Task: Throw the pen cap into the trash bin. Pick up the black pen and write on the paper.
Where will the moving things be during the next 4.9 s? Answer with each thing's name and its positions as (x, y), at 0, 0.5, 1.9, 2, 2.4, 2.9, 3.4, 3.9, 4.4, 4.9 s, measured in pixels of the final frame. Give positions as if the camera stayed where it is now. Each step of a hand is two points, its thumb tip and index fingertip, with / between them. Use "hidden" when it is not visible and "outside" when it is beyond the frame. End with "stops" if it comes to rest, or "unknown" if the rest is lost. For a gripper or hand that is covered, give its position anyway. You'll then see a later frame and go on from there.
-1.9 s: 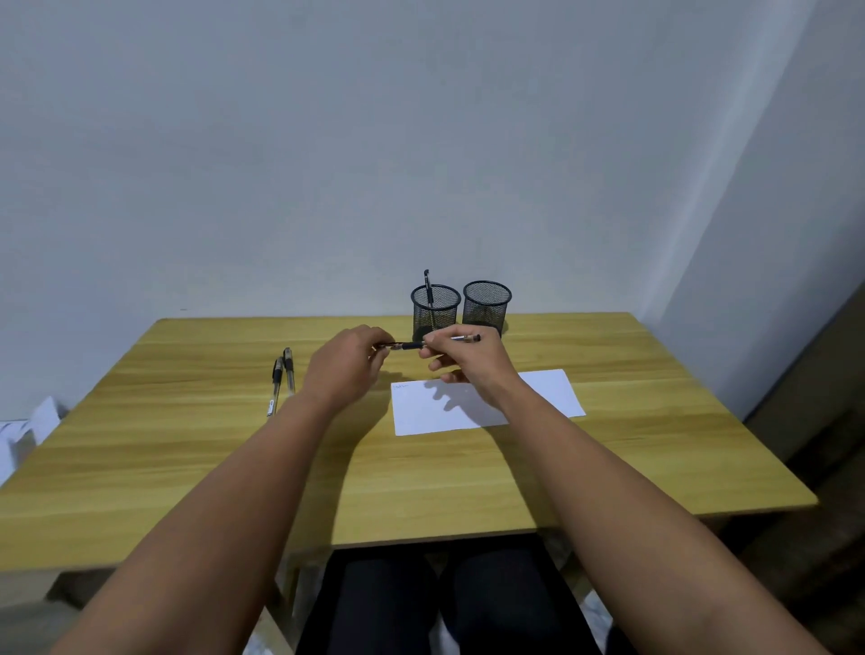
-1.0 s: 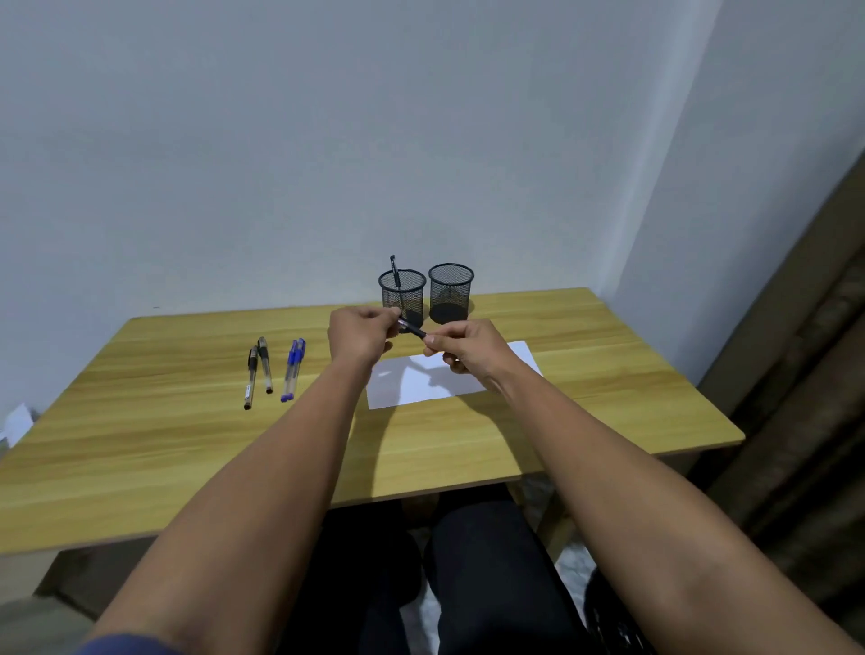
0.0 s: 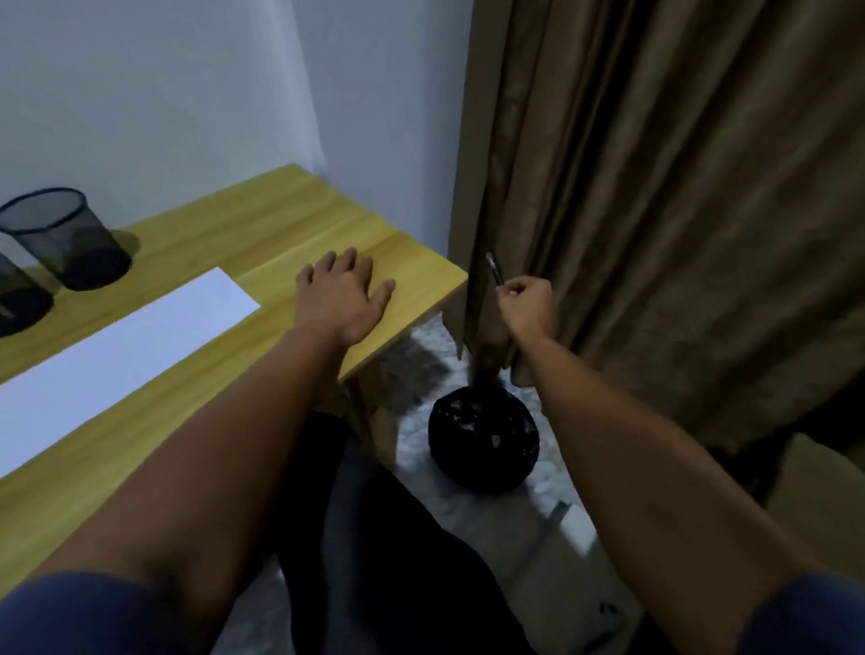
black gel pen: outside outside outside outside outside outside outside outside outside (33, 189)
left hand: (390, 281)/(368, 270) (389, 281)/(369, 262) outside outside outside outside outside outside outside outside
right hand: (501, 290)/(498, 293) (512, 360)/(517, 364) outside outside outside outside outside outside outside (2, 166)/outside

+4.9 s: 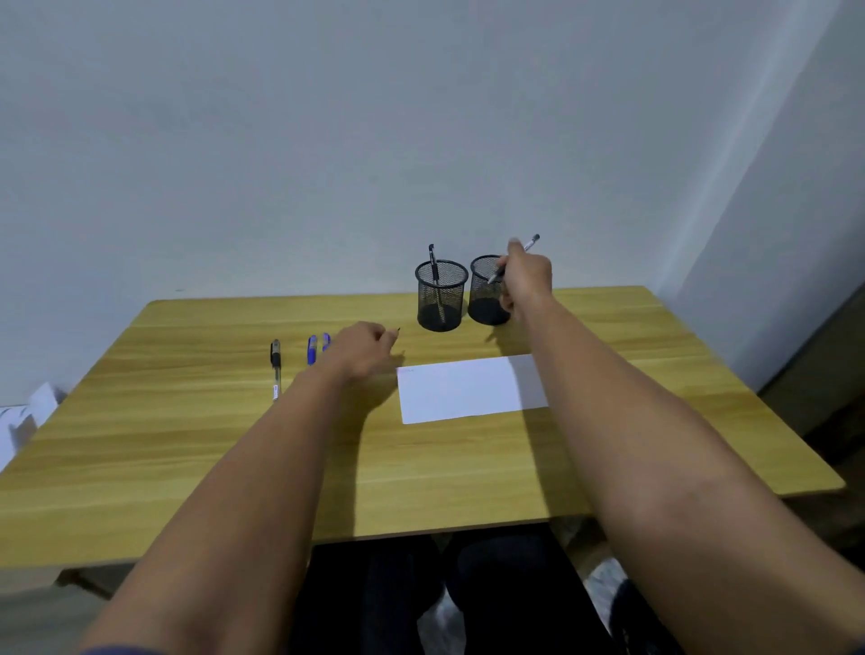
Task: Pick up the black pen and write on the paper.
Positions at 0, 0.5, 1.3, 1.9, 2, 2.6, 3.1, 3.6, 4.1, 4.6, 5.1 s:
black gel pen: (514, 259) (476, 334) (453, 349) (459, 343) (461, 344) (456, 344) (457, 345) (457, 355) (469, 347) (468, 354) (467, 354)
black pen cap: (396, 331) hidden hidden hidden hidden hidden (358, 353) stops
white paper strip: (492, 386) (492, 386) (492, 386) (477, 377) (485, 382) (489, 378) (498, 389) stops
left hand: (397, 332)/(384, 356) (393, 355)/(381, 350) (404, 390)/(399, 367) (400, 391)/(405, 362) (401, 392)/(408, 365) (401, 389)/(406, 386) (402, 393)/(402, 389) (402, 394)/(400, 381) stops
right hand: (516, 245)/(500, 267) (456, 327)/(452, 344) (424, 337)/(424, 355) (425, 326)/(428, 347) (427, 326)/(430, 346) (426, 331)/(429, 348) (426, 330)/(433, 357) (428, 349)/(440, 372) (448, 349)/(456, 364) (440, 350)/(452, 374) (443, 350)/(452, 374)

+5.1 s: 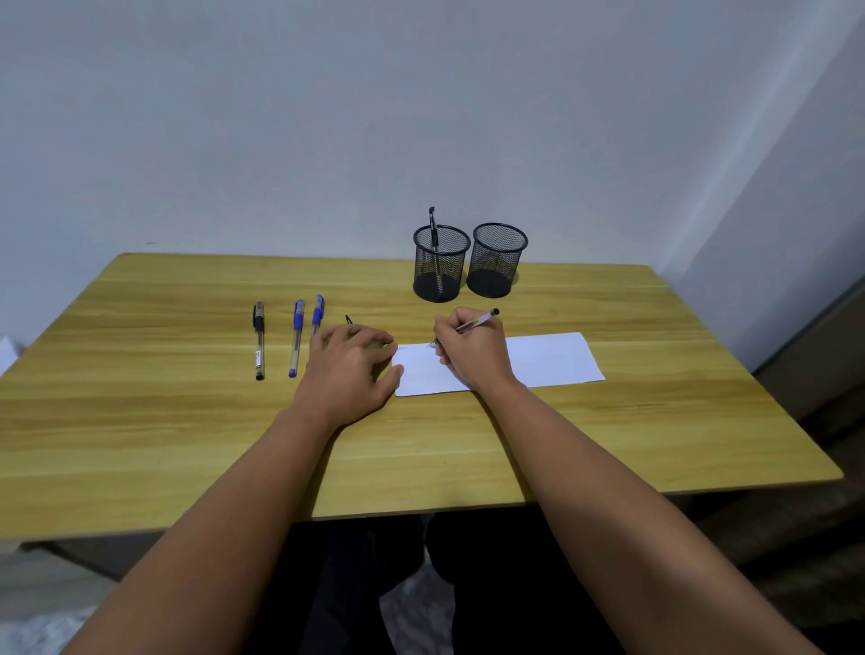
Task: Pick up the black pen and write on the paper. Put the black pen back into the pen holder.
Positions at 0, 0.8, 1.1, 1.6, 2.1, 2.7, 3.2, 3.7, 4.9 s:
black gel pen: (466, 327) (473, 325) (473, 323) (476, 321) (492, 318) (478, 293) (465, 307) (452, 299) (451, 318)
black pen cap: (349, 320) (349, 320) (349, 320) (349, 320) (349, 320) (358, 333) (369, 317) (370, 286) (420, 302)
left hand: (396, 368)/(392, 353) (397, 369)/(393, 353) (397, 369)/(393, 353) (396, 366)/(393, 349) (398, 369)/(393, 352) (348, 335)/(357, 326) (366, 325)/(364, 318) (370, 276)/(367, 274) (403, 283)/(411, 287)
right hand: (440, 321)/(449, 347) (449, 320)/(457, 344) (450, 321)/(464, 345) (451, 318)/(467, 340) (470, 318)/(468, 328) (454, 275)/(448, 295) (441, 295)/(439, 306) (436, 295)/(433, 300) (447, 320)/(443, 318)

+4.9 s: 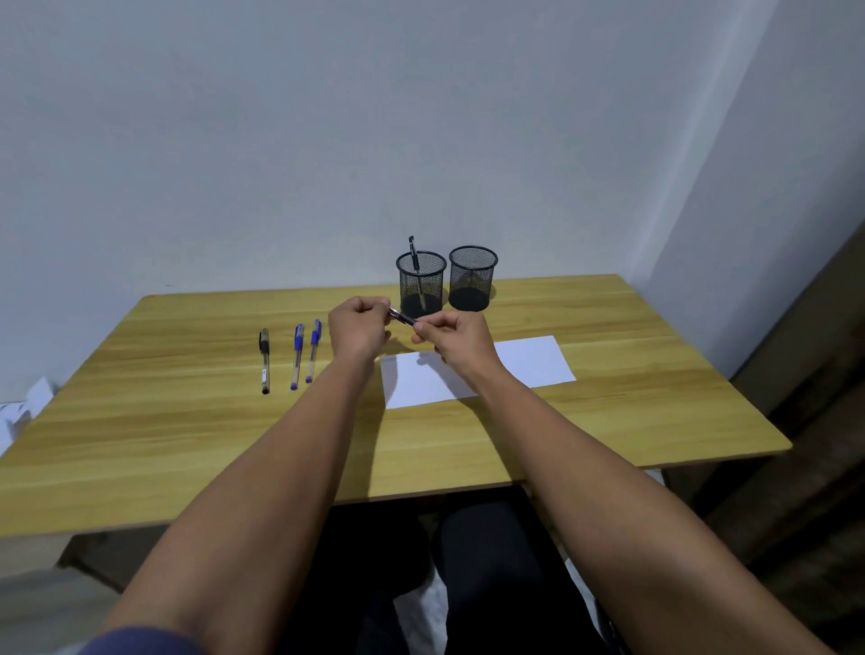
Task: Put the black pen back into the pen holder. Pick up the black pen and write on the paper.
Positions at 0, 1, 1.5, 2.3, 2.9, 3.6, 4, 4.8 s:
black gel pen: (420, 325) (418, 259) (416, 262) (412, 268) stops
black gel pen: (265, 361) (265, 361) (265, 361) (262, 329) (406, 261) (481, 289) (461, 351) (465, 343)
black pen cap: (397, 316) (414, 243) (411, 244) stops
black pen cap: (263, 339) (263, 339) (253, 337) (235, 335) (385, 286) (358, 340) (350, 338) (350, 338)
left hand: (384, 301)/(390, 305) (437, 287)/(408, 275) (306, 296)/(311, 283) (246, 340)/(250, 339) (379, 286)/(381, 318) (350, 341)/(344, 343) (395, 363)/(394, 351) (392, 370)/(398, 365)
right hand: (424, 331)/(421, 330) (418, 256)/(422, 251) (357, 255)/(351, 262) (268, 336)/(287, 338) (405, 261)/(396, 278) (464, 287)/(457, 298) (446, 350)/(447, 346) (448, 324)/(443, 335)

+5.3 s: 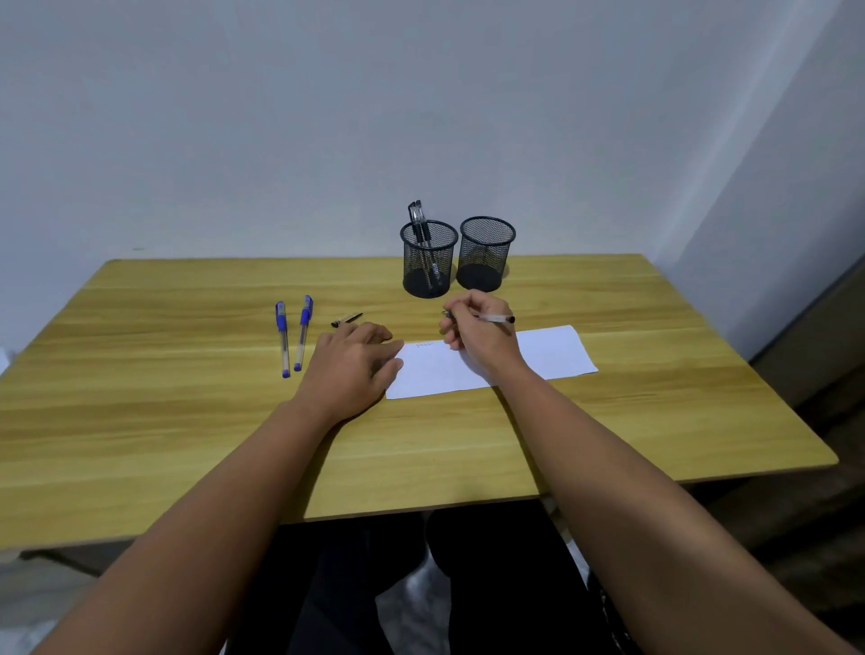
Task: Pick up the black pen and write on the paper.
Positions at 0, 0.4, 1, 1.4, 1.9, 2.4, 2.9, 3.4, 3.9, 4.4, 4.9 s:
black gel pen: (480, 317) (489, 315) (487, 318) (484, 320) (476, 324) (477, 323) (481, 322) (481, 321) (501, 312) (490, 317) (485, 319)
right hand: (454, 309)/(445, 317) (445, 306)/(456, 329) (447, 315)/(459, 334) (446, 318)/(459, 341) (433, 324)/(450, 344) (438, 323)/(452, 343) (443, 321)/(457, 343) (450, 323)/(465, 344) (460, 302)/(475, 333) (459, 319)/(474, 340) (456, 322)/(470, 343)

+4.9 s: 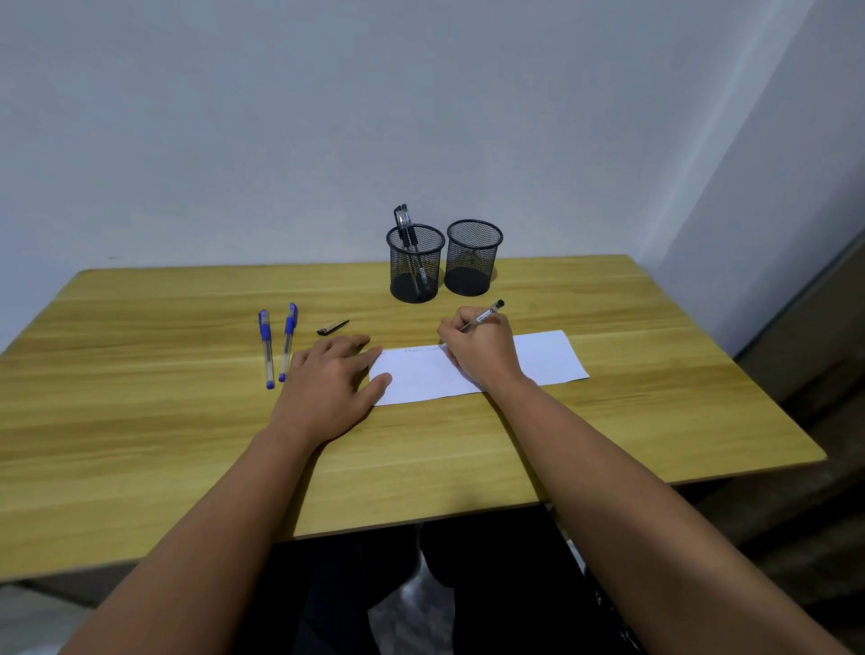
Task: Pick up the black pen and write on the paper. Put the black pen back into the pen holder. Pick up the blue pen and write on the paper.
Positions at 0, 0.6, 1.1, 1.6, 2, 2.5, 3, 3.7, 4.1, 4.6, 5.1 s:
black gel pen: (473, 323) (477, 321) (491, 308) (442, 285) (426, 288) (422, 302) (434, 311) (463, 246) (433, 191) (413, 244) (415, 249)
black pen cap: (333, 327) (333, 327) (333, 327) (334, 324) (342, 320) (360, 314) (393, 292) (444, 207) (437, 148) (411, 209) (408, 213)
left hand: (382, 375)/(377, 350) (382, 375)/(378, 350) (384, 376)/(378, 348) (330, 325)/(321, 321) (333, 320)/(333, 321) (359, 315)/(363, 315) (378, 282)/(387, 277) (400, 244)/(385, 219) (436, 269)/(376, 232) (405, 264)/(382, 247) (281, 305)/(289, 296)
right hand: (444, 326)/(459, 347) (449, 321)/(468, 342) (452, 304)/(457, 324) (412, 267)/(414, 287) (418, 284)/(411, 286) (424, 300)/(422, 305) (432, 319)/(428, 314) (457, 248)/(460, 250) (430, 192)/(435, 194) (416, 208)/(415, 214) (311, 322)/(328, 326)

